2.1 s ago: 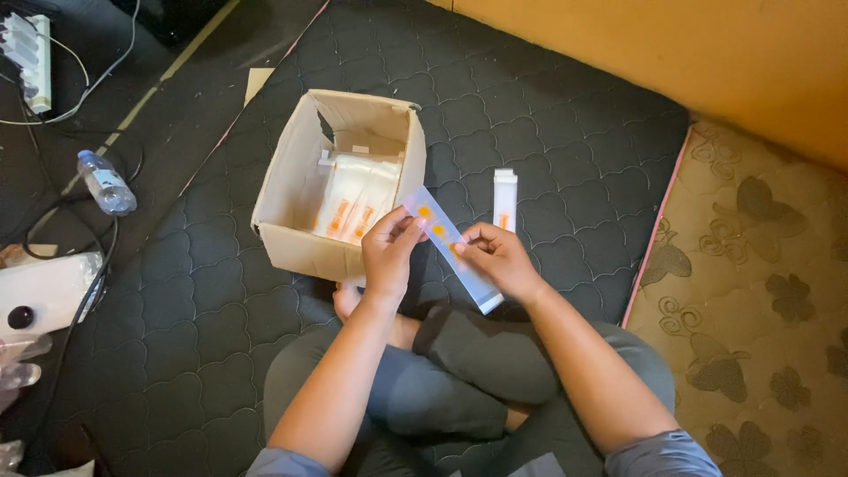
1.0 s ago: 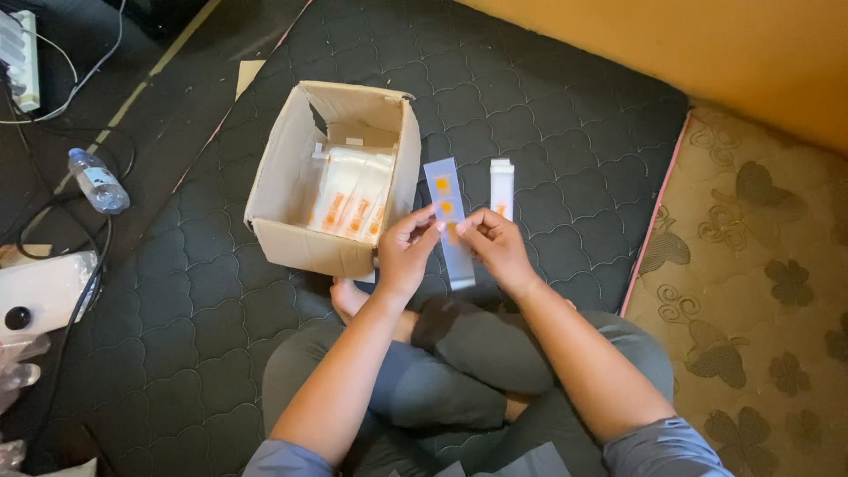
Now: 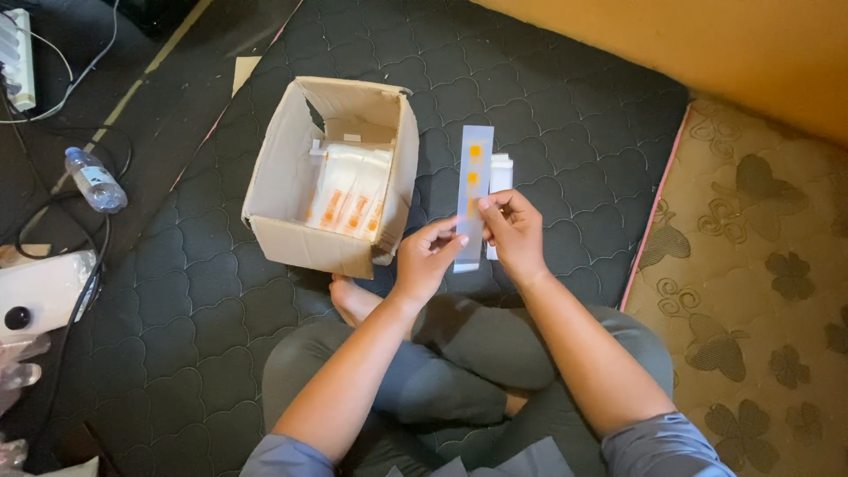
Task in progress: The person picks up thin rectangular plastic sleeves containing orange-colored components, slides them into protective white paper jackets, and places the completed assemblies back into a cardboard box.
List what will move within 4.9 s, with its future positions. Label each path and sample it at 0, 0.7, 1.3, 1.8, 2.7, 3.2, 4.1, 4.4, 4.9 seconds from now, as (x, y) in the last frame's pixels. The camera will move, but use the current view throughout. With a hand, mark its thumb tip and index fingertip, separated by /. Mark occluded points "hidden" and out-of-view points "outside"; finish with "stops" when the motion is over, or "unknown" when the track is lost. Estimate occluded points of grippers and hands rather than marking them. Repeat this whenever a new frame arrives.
translucent plastic sleeve with orange print: (472, 199) (484, 189) (487, 189) (499, 181) (469, 194) (451, 199) (413, 208) (414, 212) (406, 213)
left hand: (466, 239)/(458, 218) (483, 252)/(479, 245) (484, 256)/(479, 248) (465, 239)/(462, 237) (436, 216)/(435, 211) (431, 212)/(434, 211) (436, 212)/(430, 206) (445, 218)/(436, 209) (438, 217)/(425, 206)
right hand: (484, 202)/(482, 204) (495, 196)/(494, 196) (497, 195)/(498, 191) (514, 187)/(516, 186) (490, 202)/(494, 199) (487, 204)/(492, 198) (484, 206)/(492, 203) (481, 209)/(490, 205) (479, 214)/(487, 211)

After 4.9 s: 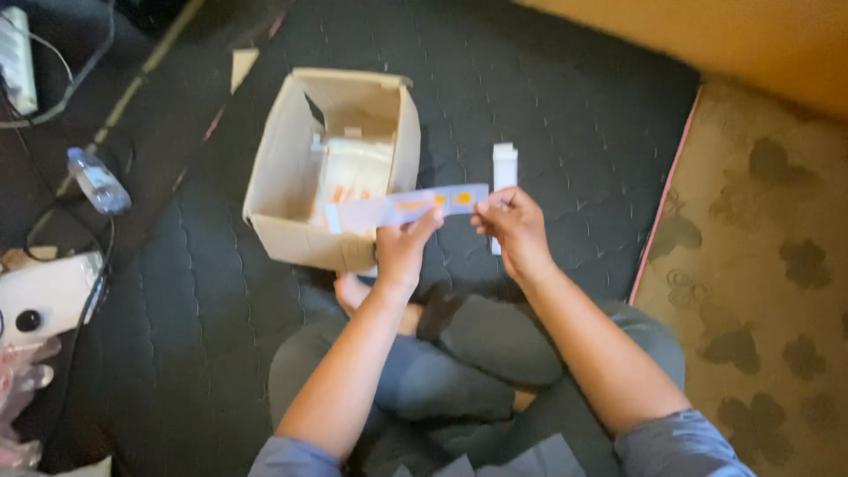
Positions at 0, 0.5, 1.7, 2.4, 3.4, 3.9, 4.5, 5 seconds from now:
translucent plastic sleeve with orange print: (407, 207) (402, 207) (458, 177) (483, 171) (498, 173) (498, 175) (497, 178) (496, 183)
left hand: (440, 211)/(427, 199) (448, 212)/(434, 200) (456, 228)/(449, 194) (477, 243)/(474, 232) (466, 231)/(463, 230) (466, 228)/(463, 226) (461, 224)/(458, 224) (459, 224)/(456, 224)
right hand: (482, 207)/(490, 204) (473, 209)/(480, 203) (464, 214)/(473, 209) (483, 200)/(486, 192) (502, 186)/(508, 181) (509, 181)/(515, 178) (520, 176)/(527, 175) (550, 160)/(554, 161)

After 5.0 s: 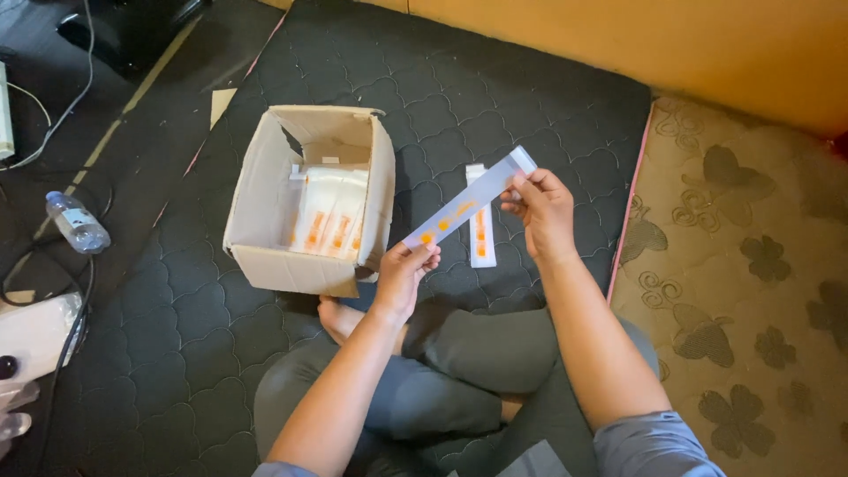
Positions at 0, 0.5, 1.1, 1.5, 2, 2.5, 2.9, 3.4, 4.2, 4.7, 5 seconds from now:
left hand: (436, 244)/(433, 244) (420, 237)/(422, 244) (399, 228)/(412, 218) (403, 231)/(392, 210) (408, 230)/(390, 209) (410, 231)/(394, 216) (418, 238)/(401, 228) (428, 243)/(410, 235) (435, 247)/(418, 242) (437, 250)/(423, 247) (439, 251)/(426, 247)
right hand: (518, 179)/(521, 179) (519, 178)/(523, 184) (538, 180)/(523, 178) (508, 202)/(514, 191) (507, 196)/(515, 175) (508, 195)/(516, 172) (515, 194)/(511, 165) (489, 203)/(494, 183) (447, 233)/(458, 199) (460, 220)/(470, 191) (478, 205)/(490, 180)

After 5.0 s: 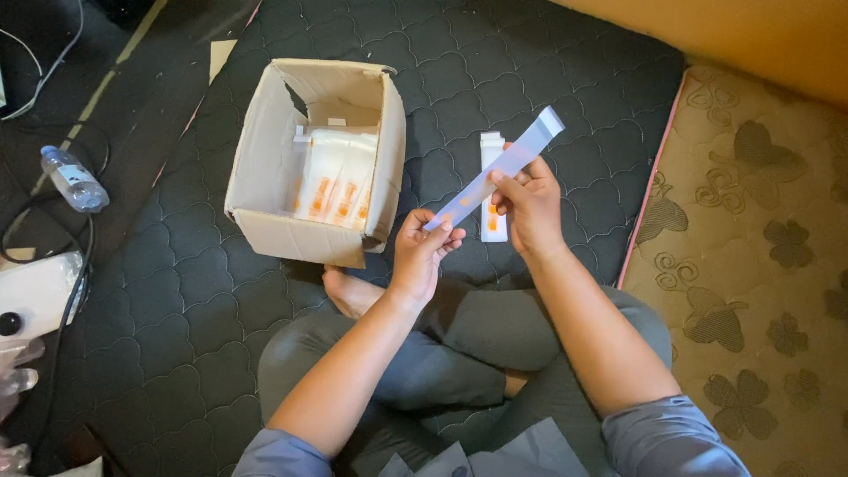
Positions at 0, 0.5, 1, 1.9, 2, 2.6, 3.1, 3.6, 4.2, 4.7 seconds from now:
translucent plastic sleeve with orange print: (496, 175) (505, 172) (510, 184) (460, 172) (466, 171) (497, 167) (491, 186) (491, 188) (490, 188) (484, 194)
left hand: (450, 223)/(436, 218) (452, 223)/(445, 222) (467, 238)/(457, 220) (450, 225)/(440, 214) (453, 227)/(442, 216) (483, 224)/(472, 215) (485, 229)/(476, 221) (485, 234)/(477, 224) (477, 230)/(473, 223) (307, 163)/(301, 150)
right hand: (494, 175)/(508, 149) (519, 160)/(536, 133) (519, 162)/(529, 140) (456, 202)/(462, 170) (463, 196)/(468, 168) (509, 159)/(507, 148) (501, 178)/(501, 170) (505, 185)/(503, 177) (505, 175)/(505, 166) (406, 112)/(403, 87)

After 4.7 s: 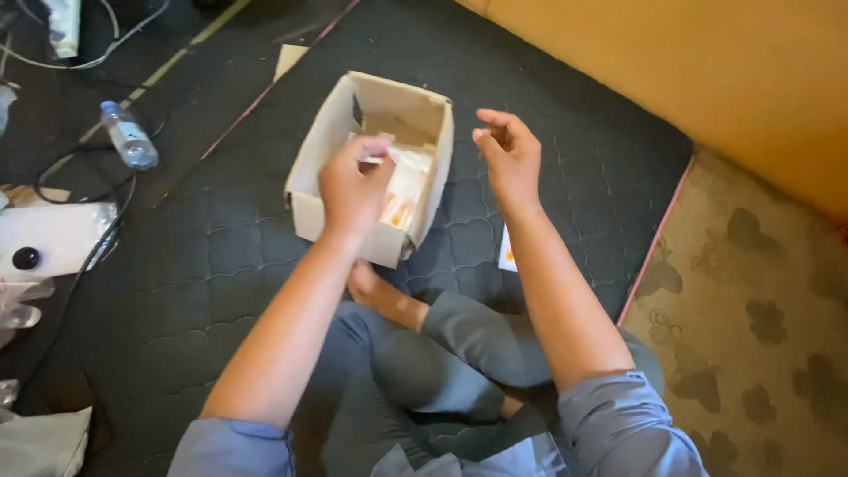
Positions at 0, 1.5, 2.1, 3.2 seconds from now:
translucent plastic sleeve with orange print: hidden (375, 182) (403, 113) (493, 211)
left hand: (390, 157)/(386, 146) (360, 200)/(354, 195) (400, 157)/(401, 146) (479, 239)/(475, 234)
right hand: (479, 134)/(481, 113) (370, 186)/(387, 185) (409, 113)/(409, 107) (503, 198)/(501, 195)

